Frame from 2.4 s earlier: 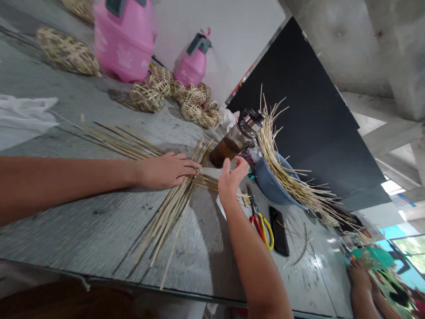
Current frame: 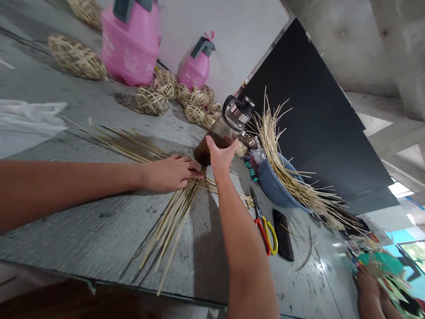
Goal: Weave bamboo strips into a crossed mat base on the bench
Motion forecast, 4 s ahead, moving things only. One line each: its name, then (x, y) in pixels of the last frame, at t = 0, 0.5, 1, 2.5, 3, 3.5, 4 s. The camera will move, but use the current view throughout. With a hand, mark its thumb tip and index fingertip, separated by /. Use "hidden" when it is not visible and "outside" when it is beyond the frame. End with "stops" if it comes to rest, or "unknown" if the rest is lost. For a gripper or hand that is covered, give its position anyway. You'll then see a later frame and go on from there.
left hand: (186, 180)/(204, 180) (185, 180)/(202, 181) (194, 169)/(201, 169) (190, 174)/(194, 175) (191, 168)/(191, 171) (186, 167)/(189, 170) (186, 166)/(189, 171)
right hand: (209, 136)/(230, 133) (206, 136)/(228, 132) (214, 162)/(213, 164) (203, 175)/(203, 175) (207, 176)/(205, 176) stops

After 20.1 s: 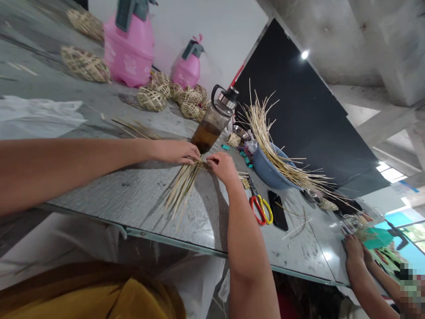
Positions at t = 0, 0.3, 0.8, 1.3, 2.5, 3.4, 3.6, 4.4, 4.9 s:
right hand: (208, 162)/(203, 164) (207, 168)/(202, 169) (210, 164)/(203, 167) (206, 161)/(203, 163) (206, 161)/(204, 163) (205, 162)/(203, 162) (205, 162)/(204, 162) (208, 162)/(207, 154) (213, 156)/(208, 157)

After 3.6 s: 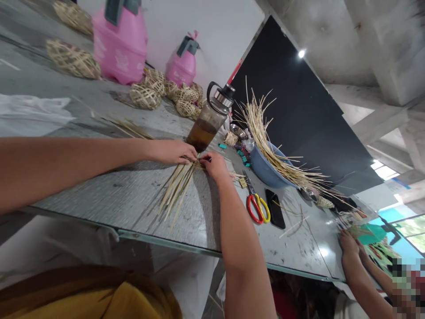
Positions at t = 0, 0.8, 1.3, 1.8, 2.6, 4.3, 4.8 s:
left hand: (189, 164)/(194, 165) (193, 161)/(198, 160) (193, 162)/(197, 166) (193, 163)/(197, 167) (185, 161)/(189, 155) (190, 166)/(198, 164) (191, 167)/(198, 165)
right hand: (201, 161)/(200, 162) (205, 162)/(204, 153) (209, 156)/(204, 157) (201, 164)/(201, 165) (202, 164)/(201, 166) (190, 159)/(192, 150) (235, 170)/(232, 172)

